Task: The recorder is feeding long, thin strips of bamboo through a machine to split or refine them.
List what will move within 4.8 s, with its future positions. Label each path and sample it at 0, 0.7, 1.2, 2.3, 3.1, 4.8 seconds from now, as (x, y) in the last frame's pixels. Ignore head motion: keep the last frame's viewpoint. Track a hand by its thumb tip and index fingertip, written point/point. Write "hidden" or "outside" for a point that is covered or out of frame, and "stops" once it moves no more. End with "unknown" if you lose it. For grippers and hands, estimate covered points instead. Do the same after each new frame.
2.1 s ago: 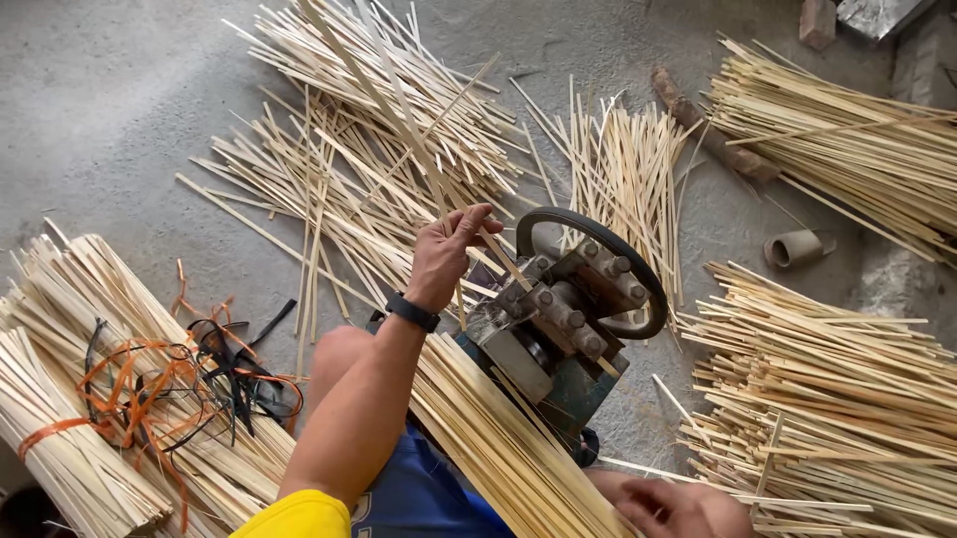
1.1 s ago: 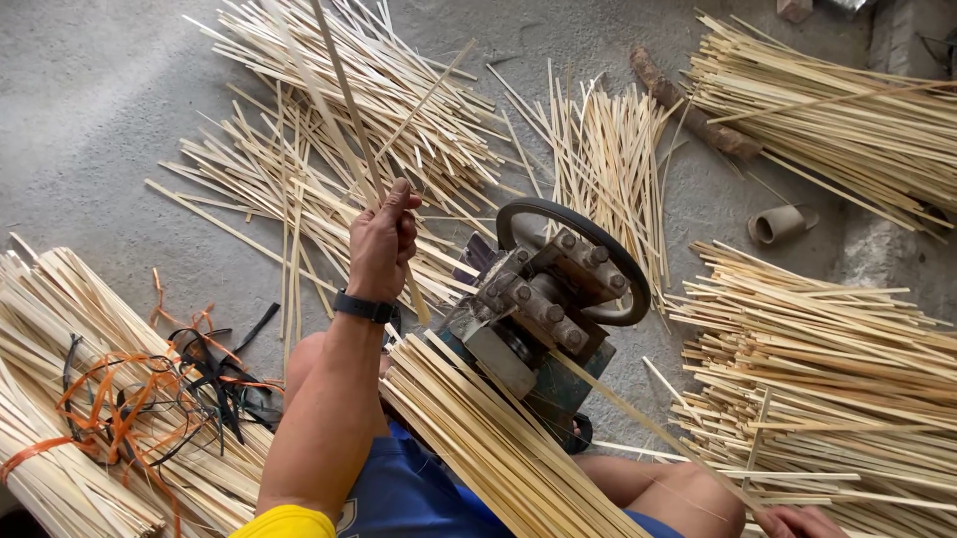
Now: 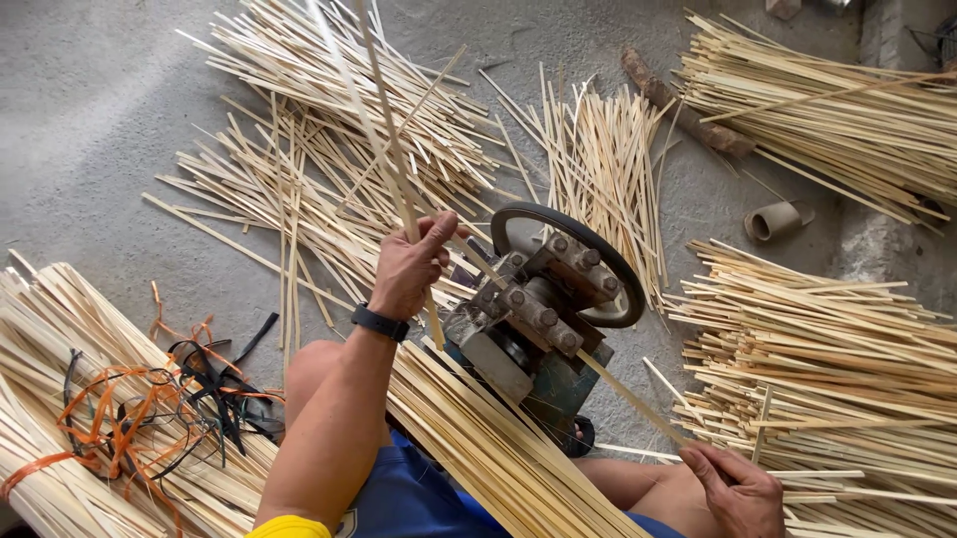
bunch of split bamboo strips: (389, 157) (296, 135) (356, 142) (341, 165) (369, 155) (352, 149)
thin bamboo strip: (591, 362) (264, 129) hidden hidden hidden hidden
thin bamboo strip: hidden hidden (709, 455) (408, 194) hidden hidden
thin bamboo strip: hidden hidden hidden (600, 467) (670, 421) hidden
left hand: (448, 221)/(457, 228) (369, 174)/(386, 170) (361, 179)/(387, 184) (391, 182)/(405, 180) (424, 199)/(427, 205) (406, 191)/(415, 196)

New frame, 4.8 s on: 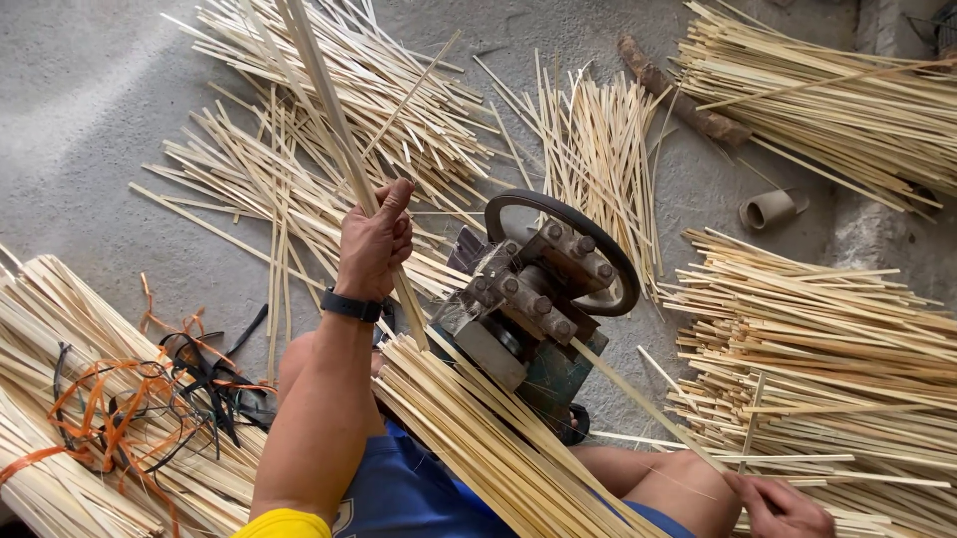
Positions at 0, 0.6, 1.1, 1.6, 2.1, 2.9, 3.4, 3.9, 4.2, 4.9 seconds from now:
bunch of split bamboo strips: (344, 142) (359, 148) (348, 138) (361, 146) (384, 158) (286, 155) (340, 141) (358, 147) (390, 174) (291, 157)
thin bamboo strip: (673, 429) (444, 203) hidden hidden hidden hidden hidden hidden hidden hidden
thin bamboo strip: hidden hidden hidden hidden (587, 353) (234, 142) hidden hidden hidden hidden
thin bamboo strip: hidden hidden hidden hidden hidden (694, 453) (638, 390) (420, 167) (488, 168) (481, 287)
left hand: (400, 185)/(409, 190) (411, 184)/(418, 192) (408, 182)/(416, 188) (416, 187)/(422, 192) (431, 204)/(438, 211) (347, 177)/(373, 179) (382, 185)/(410, 195) (407, 199)/(428, 213) (434, 270)/(453, 287) (298, 379)/(330, 394)
right hand: (738, 482)/(741, 474) (635, 469)/(638, 454) unknown

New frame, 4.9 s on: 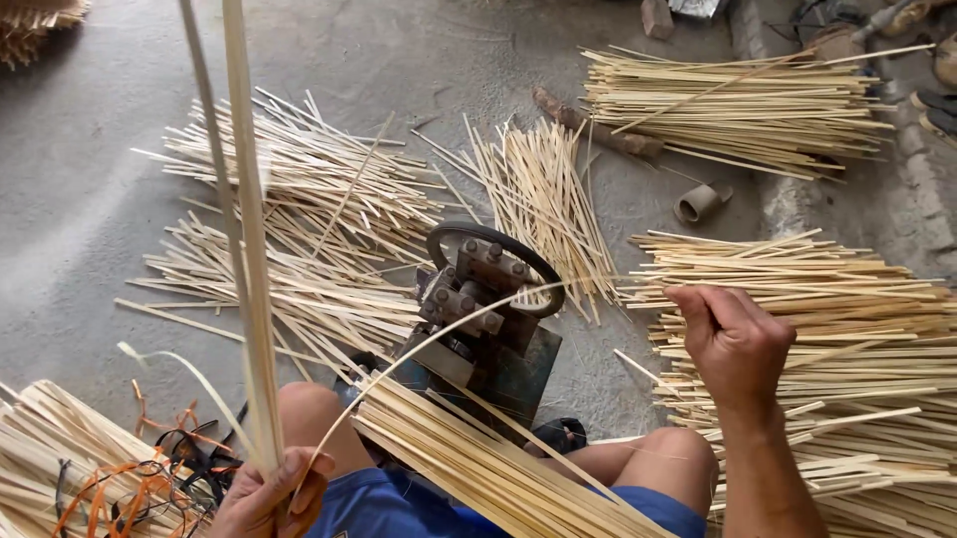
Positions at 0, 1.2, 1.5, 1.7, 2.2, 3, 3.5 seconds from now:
bunch of split bamboo strips: (254, 254) (202, 243) (242, 240) (299, 240) (324, 232) (215, 250) (215, 255)
thin bamboo strip: hidden (594, 445) (635, 406) (632, 398) (542, 360) hidden hidden
left hand: (290, 457)/(324, 466) (256, 274)/(283, 273) (297, 265)/(316, 268) (351, 266)/(359, 277) (386, 259)/(404, 263) (289, 258)/(313, 248) (280, 260)/(294, 267)
right hand: (671, 294)/(683, 294) (634, 464)/(630, 446) (673, 426)/(680, 424) (652, 403)/(654, 403) (612, 404)/(622, 403) unknown

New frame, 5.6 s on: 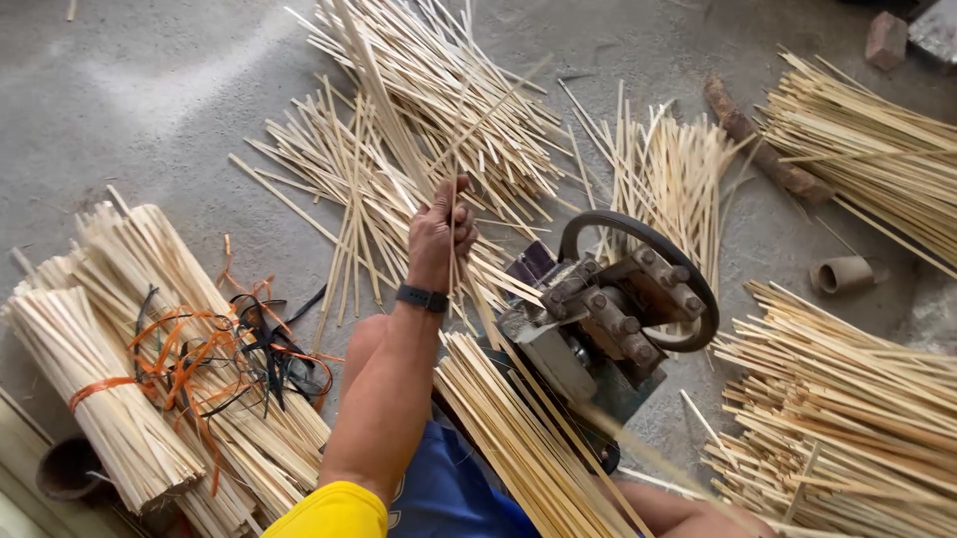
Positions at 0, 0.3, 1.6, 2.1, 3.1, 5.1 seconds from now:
bunch of split bamboo strips: (404, 149) (421, 161) (417, 139) (575, 206) (389, 169) (304, 117)
thin bamboo strip: hidden (723, 488) (466, 171) (633, 274) hidden hidden
left hand: (443, 184)/(467, 186) (456, 188)/(476, 193) (455, 180)/(473, 173) (512, 379)/(544, 394) (430, 215)/(455, 229) (384, 180)/(381, 174)

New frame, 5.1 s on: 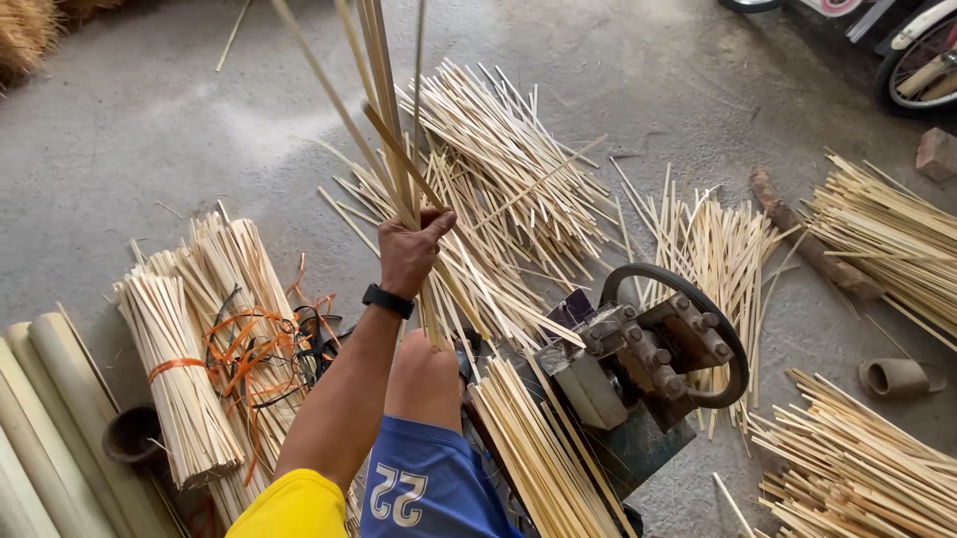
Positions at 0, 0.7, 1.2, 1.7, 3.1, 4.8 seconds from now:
bunch of split bamboo strips: (393, 157) (260, 92) (317, 131) (627, 145) hidden hidden
thin bamboo strip: hidden hidden hidden hidden outside (529, 201)
left hand: (449, 214)/(447, 209) (295, 65)/(286, 50) (343, 121)/(342, 129) (641, 84)/(647, 97) (517, 243)/(522, 240) (554, 243)/(558, 237)

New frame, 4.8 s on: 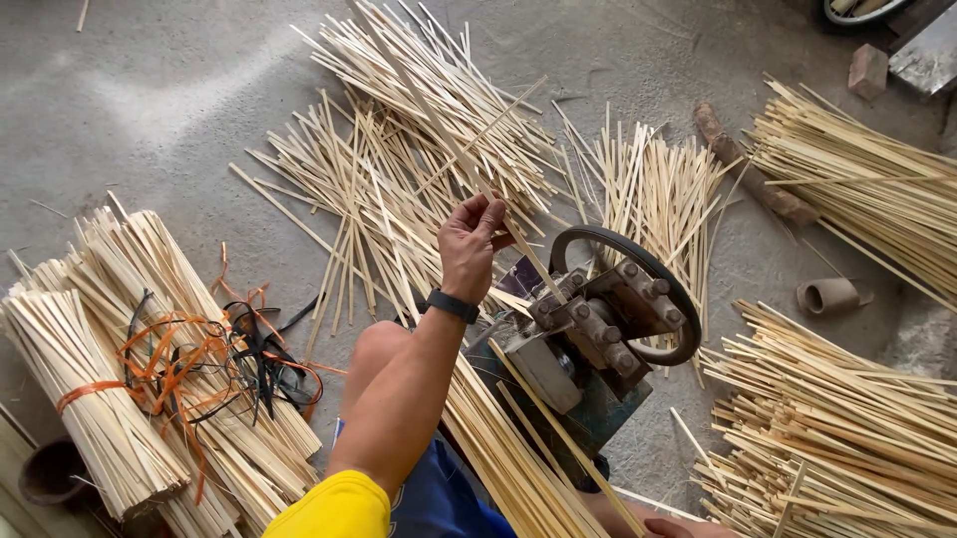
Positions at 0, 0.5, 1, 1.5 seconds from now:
thin bamboo strip: (464, 161) (409, 175) (411, 162) (459, 170)
left hand: (495, 205)/(499, 197) (410, 178)/(425, 171) (434, 182)/(448, 199) (501, 230)/(507, 230)

